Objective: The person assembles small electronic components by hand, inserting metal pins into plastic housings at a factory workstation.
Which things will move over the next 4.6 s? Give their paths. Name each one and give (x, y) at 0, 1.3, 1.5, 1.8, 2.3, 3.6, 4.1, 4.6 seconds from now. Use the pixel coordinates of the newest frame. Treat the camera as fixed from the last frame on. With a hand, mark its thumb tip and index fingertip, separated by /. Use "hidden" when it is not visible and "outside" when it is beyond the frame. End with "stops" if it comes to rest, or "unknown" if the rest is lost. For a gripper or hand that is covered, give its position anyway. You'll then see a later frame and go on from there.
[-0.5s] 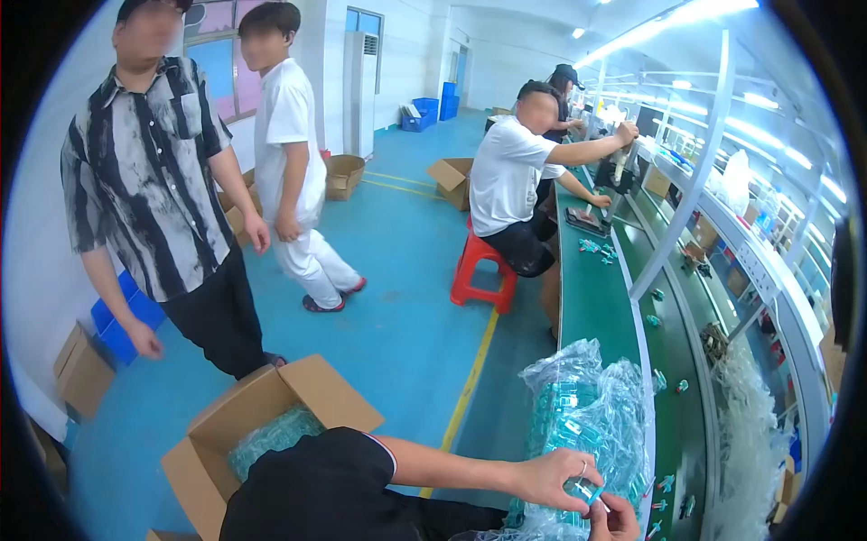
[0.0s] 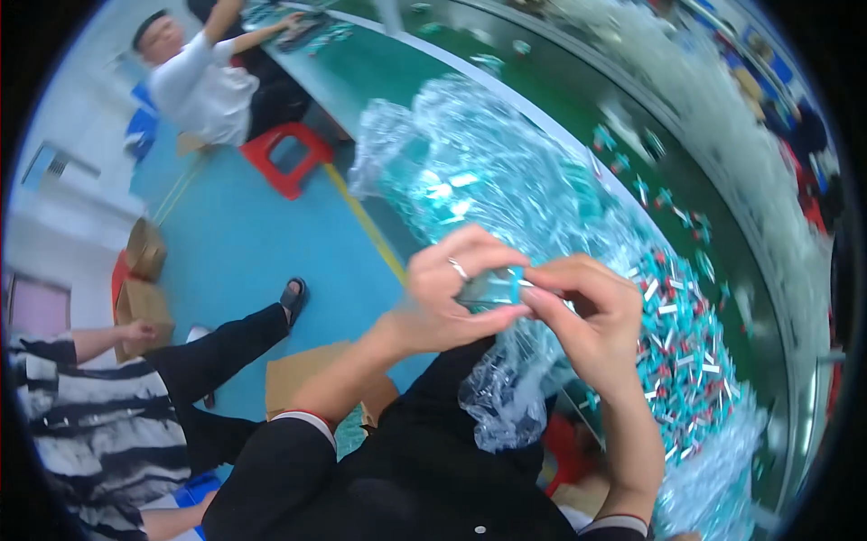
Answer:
clear teal plastic housing: (488, 287) (496, 384) (507, 395) (508, 404) (499, 418) (513, 417) stops
metal pin with teal collar and red cap: (526, 284) (535, 428) (538, 434) (535, 443) (522, 452) (532, 457) (533, 463) (537, 462)
left hand: (519, 304)/(524, 256) (490, 439)/(526, 396) (495, 446)/(533, 407) (490, 452)/(530, 413) (484, 464)/(525, 425) (506, 457)/(545, 422) (503, 457)/(540, 429) (501, 460)/(538, 427)
right hand: (531, 292)/(533, 275) (560, 456)/(551, 441) (558, 460)/(551, 448) (551, 469)/(544, 459) (538, 473)/(532, 464) (529, 475)/(548, 470) stops

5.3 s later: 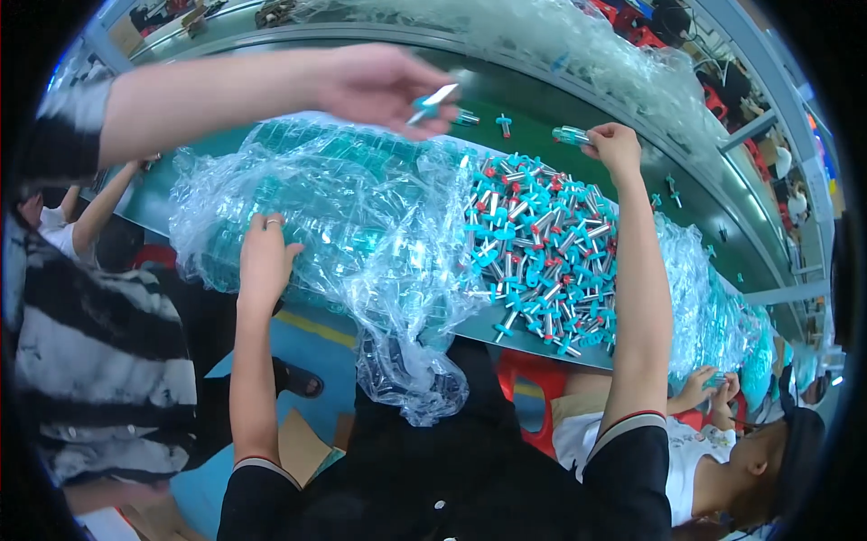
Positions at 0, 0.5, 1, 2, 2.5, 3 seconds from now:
clear teal plastic housing: (569, 135) (536, 150) stops
metal pin with teal collar and red cap: (585, 139) (557, 158) stops
clear teal plastic housing: hidden hidden hidden (369, 291) (366, 243) (386, 270)
metal pin with teal collar and red cap: (570, 170) (570, 170) (570, 170) (538, 122) (408, 207) (407, 252)
left hand: (293, 249)/(278, 220) (270, 242)/(262, 228) (248, 265)/(239, 250) (386, 301)/(371, 264) (387, 262)/(371, 217) (406, 289)/(394, 240)
right hand: (589, 134)/(591, 136) (356, 352)/(347, 301) (515, 296)/(511, 284) (540, 125)/(549, 130) (441, 215)/(429, 206) (435, 256)/(425, 247)

